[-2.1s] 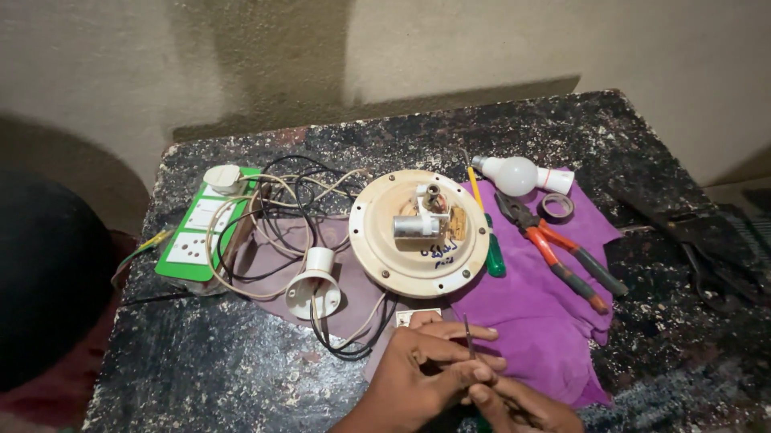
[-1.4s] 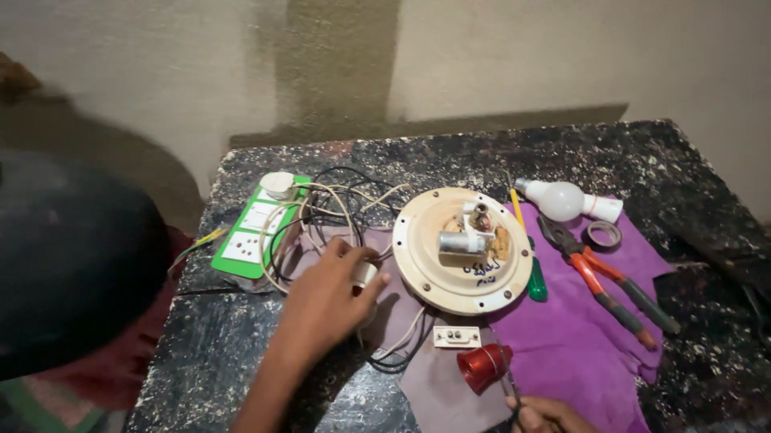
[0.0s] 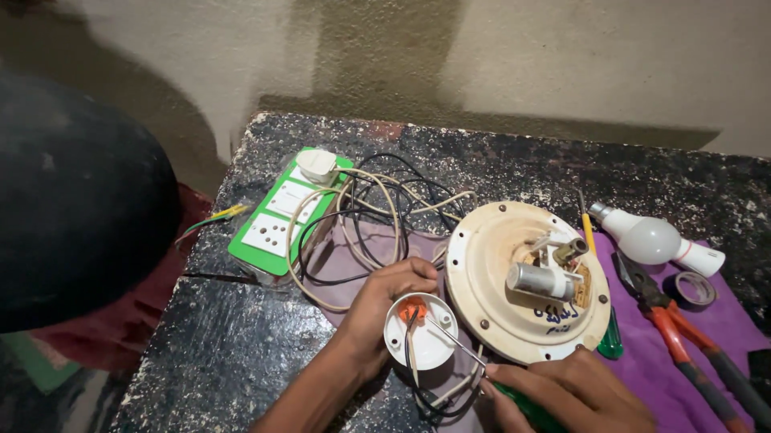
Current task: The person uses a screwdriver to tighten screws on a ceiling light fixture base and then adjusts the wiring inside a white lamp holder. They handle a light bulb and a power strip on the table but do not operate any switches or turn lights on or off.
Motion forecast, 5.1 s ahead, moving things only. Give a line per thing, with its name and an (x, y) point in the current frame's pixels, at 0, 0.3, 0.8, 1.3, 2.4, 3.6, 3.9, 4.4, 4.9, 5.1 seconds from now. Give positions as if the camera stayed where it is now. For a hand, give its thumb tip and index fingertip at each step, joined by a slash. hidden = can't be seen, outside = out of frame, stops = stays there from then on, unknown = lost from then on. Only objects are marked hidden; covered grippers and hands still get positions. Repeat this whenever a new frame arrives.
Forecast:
white lamp holder: (420, 328) (423, 329) (426, 335) (426, 336) (431, 331) (426, 329) (428, 332) (433, 330) (444, 332) (455, 338)
green-handled screwdriver with bare metal shaft: (498, 382) (495, 388) (485, 401) (493, 391) (499, 376) (484, 377) (481, 375) outside stops
beige wire: (434, 401) (437, 401) (436, 407) (435, 407) (441, 406) (441, 403) (443, 405) (442, 408) (437, 389) (447, 390)
black wire: (442, 413) (445, 413) (440, 418) (443, 418) (451, 413) (448, 414) (449, 414) (452, 415) (443, 411) (458, 413)
left hand: (429, 283)/(432, 279) (430, 282)/(435, 280) (431, 286)/(437, 284) (430, 286)/(437, 285) (426, 285)/(432, 286) (422, 285)/(429, 285) (423, 286)/(429, 285) (430, 290)/(435, 288) (443, 294)/(445, 291) (454, 307)/(453, 301)
right hand: (493, 389)/(499, 369) (482, 391)/(487, 373) (475, 409)/(474, 392) (483, 393)/(481, 372) (487, 389)/(484, 356) (502, 405)/(492, 384) (513, 404)/(527, 406) (488, 395)/(473, 369) (424, 420)/(443, 382) (440, 411)/(454, 392)

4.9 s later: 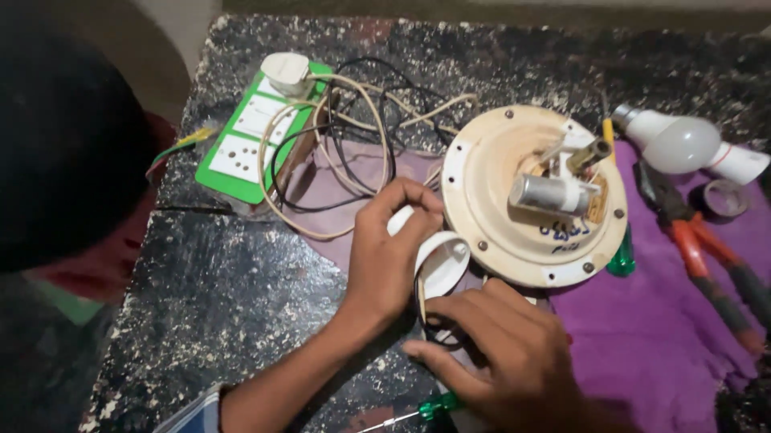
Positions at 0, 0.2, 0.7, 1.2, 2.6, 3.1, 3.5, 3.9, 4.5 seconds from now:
white lamp holder: (436, 256) (447, 262) (443, 273) (442, 297) (447, 290) (438, 297) (411, 276) (395, 165) (382, 201)
green-handled screwdriver with bare metal shaft: (428, 410) (428, 410) (428, 410) (428, 410) (428, 410) (428, 410) (428, 410) (411, 414) (457, 384)
beige wire: (424, 315) (431, 316) (456, 308) (480, 287) (469, 304) (544, 366) (429, 347) stops
black wire: (434, 337) (451, 338) (465, 307) (461, 287) (449, 305) (551, 282) (480, 365) (421, 380) (421, 380)
left hand: (435, 215)/(438, 212) (447, 228)/(446, 222) (448, 228)/(446, 226) (453, 241)/(455, 247) (451, 239)/(454, 238) (453, 240)/(452, 252) (393, 220)/(419, 217) (349, 175)/(332, 136) (400, 241)/(385, 135)
right hand: (413, 346)/(433, 308) (430, 337)/(445, 318) (469, 327)/(478, 323) (497, 295)/(498, 282) (466, 318)/(470, 320) (590, 288)/(571, 307) (537, 300)/(541, 304) (426, 426)/(434, 400) (444, 404)/(458, 386)

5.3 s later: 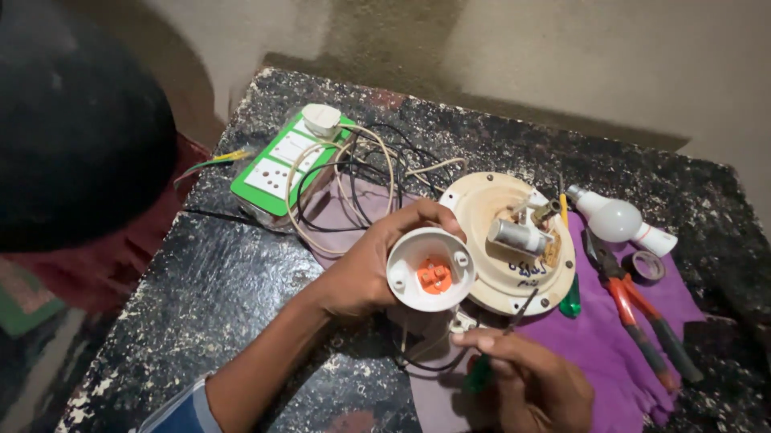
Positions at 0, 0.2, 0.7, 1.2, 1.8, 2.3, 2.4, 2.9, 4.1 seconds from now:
white lamp holder: (430, 268) (434, 274) (438, 286) (442, 284) (444, 296) (446, 293) (444, 291) (454, 279) (430, 229)
green-handled screwdriver with bare metal shaft: (496, 349) (495, 375) (534, 365) (533, 378) (501, 379) (502, 377) (502, 379) (488, 345) (487, 347)
left hand: (437, 309)/(455, 228) (438, 310)/(461, 239) (446, 310)/(476, 252) (431, 307)/(475, 265) (453, 321)/(486, 279) (436, 315)/(479, 276) (435, 316)/(480, 274) (447, 317)/(486, 251) (412, 203)/(437, 222)
right hand: (504, 356)/(497, 344) (504, 386)/(490, 362) (524, 380)/(522, 371) (544, 383)/(516, 376) (493, 372)/(491, 366) (490, 371)/(487, 367) (485, 383)/(480, 374) (498, 373)/(488, 356) (477, 340)/(481, 320)

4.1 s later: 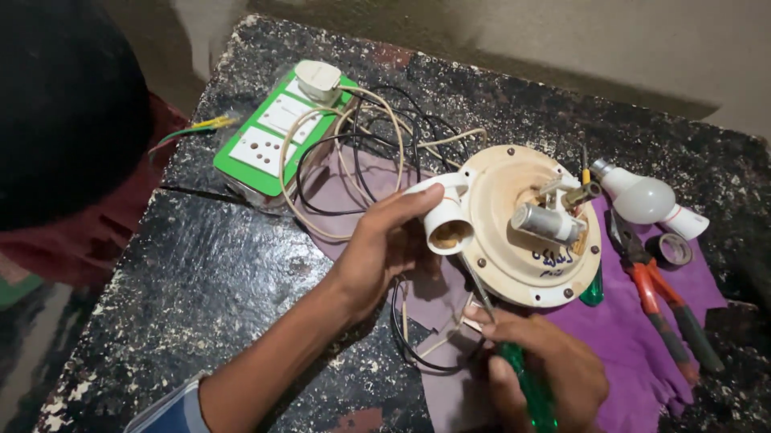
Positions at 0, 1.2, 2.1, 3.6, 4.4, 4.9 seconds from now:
white lamp holder: (447, 216) (451, 227) (444, 234) (493, 237) (503, 242) (501, 243)
green-handled screwdriver with bare metal shaft: (507, 349) (504, 328) (511, 346) (594, 330) (610, 317) (683, 372)
left hand: (428, 186)/(453, 206) (455, 209)/(445, 219) (460, 234)/(431, 221) (497, 280)/(499, 195) (500, 295)/(502, 190) (499, 299)/(500, 194)
right hand: (499, 344)/(504, 321) (494, 330)/(488, 303) (485, 337)/(476, 303) (564, 316)/(575, 296) (579, 315)/(588, 294) (642, 348)/(624, 353)

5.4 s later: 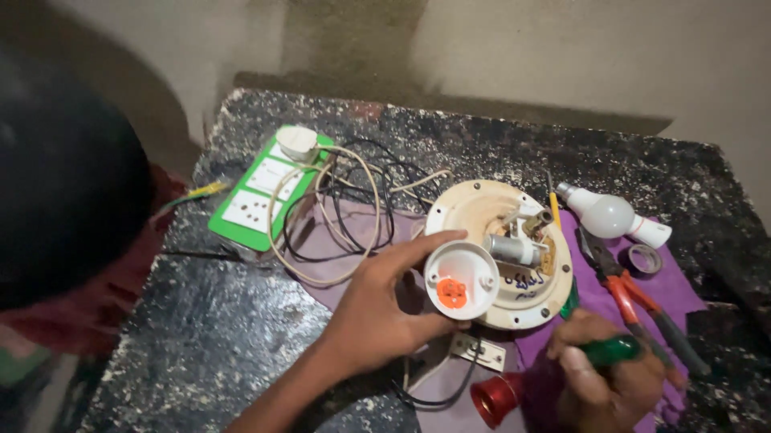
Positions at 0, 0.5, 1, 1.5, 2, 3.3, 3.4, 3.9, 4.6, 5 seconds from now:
white lamp holder: (461, 279) (445, 267) (397, 225) (431, 258) (460, 276) (455, 266) (459, 271) (462, 280) (484, 300) (484, 301)
green-handled screwdriver with bare metal shaft: (599, 351) (488, 330) (443, 364) (459, 379) (476, 395) stops
beige wire: (417, 382) (417, 382) (404, 379) (417, 389) (458, 375) (500, 331) (489, 322) (493, 330) (504, 342) (506, 349)
left hand: (463, 319)/(464, 231) (430, 288)/(455, 227) (394, 255)/(389, 187) (428, 302)/(426, 212) (456, 321)/(459, 232) (453, 303)/(451, 225) (452, 307)/(453, 230) (454, 315)/(462, 237) (472, 329)/(489, 256) (466, 331)/(486, 257)
right hand: (560, 346)/(561, 331) (493, 345)/(483, 314) (422, 374)/(435, 345) (445, 355)/(447, 334) (480, 344)/(476, 352) (522, 316)/(531, 307) (521, 318)/(527, 308) (524, 323)/(524, 309) (511, 322)/(514, 307) (509, 326)/(512, 311)

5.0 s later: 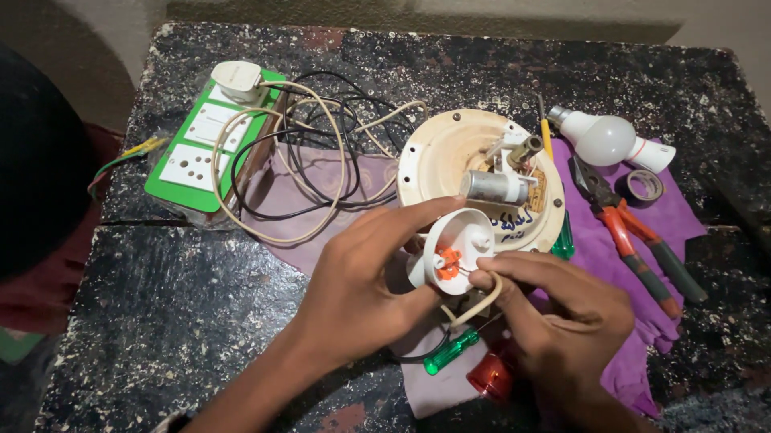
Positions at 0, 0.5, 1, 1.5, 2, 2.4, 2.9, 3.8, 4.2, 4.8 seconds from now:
white lamp holder: (457, 251) (457, 253) (439, 248) (393, 198) (398, 199) (407, 199) (430, 231) (440, 235) (419, 221) (421, 217)
beige wire: (484, 302) (490, 318) (415, 334) (343, 295) (355, 291) (352, 296) (380, 320) (405, 331) (398, 331) (421, 289)
black wire: (416, 358) (416, 358) (416, 358) (416, 358) (417, 340) (458, 291) (461, 254) (455, 262) (463, 265) (466, 263)
left hand: (439, 287)/(456, 200) (452, 283)/(451, 206) (430, 276)/(429, 199) (384, 245)/(375, 147) (402, 242)/(386, 152) (414, 250)/(391, 153) (424, 261)/(422, 176) (434, 269)/(413, 217) (417, 267)/(433, 215) (424, 301)/(440, 210)
right hand: (490, 274)/(492, 258) (484, 280)/(490, 257) (496, 286)/(494, 254) (383, 404)/(391, 344) (451, 377)/(450, 354) (474, 316)/(468, 306) (479, 280)/(484, 253) (475, 286)/(484, 264) (480, 286)/(492, 265) (485, 286)/(498, 265)

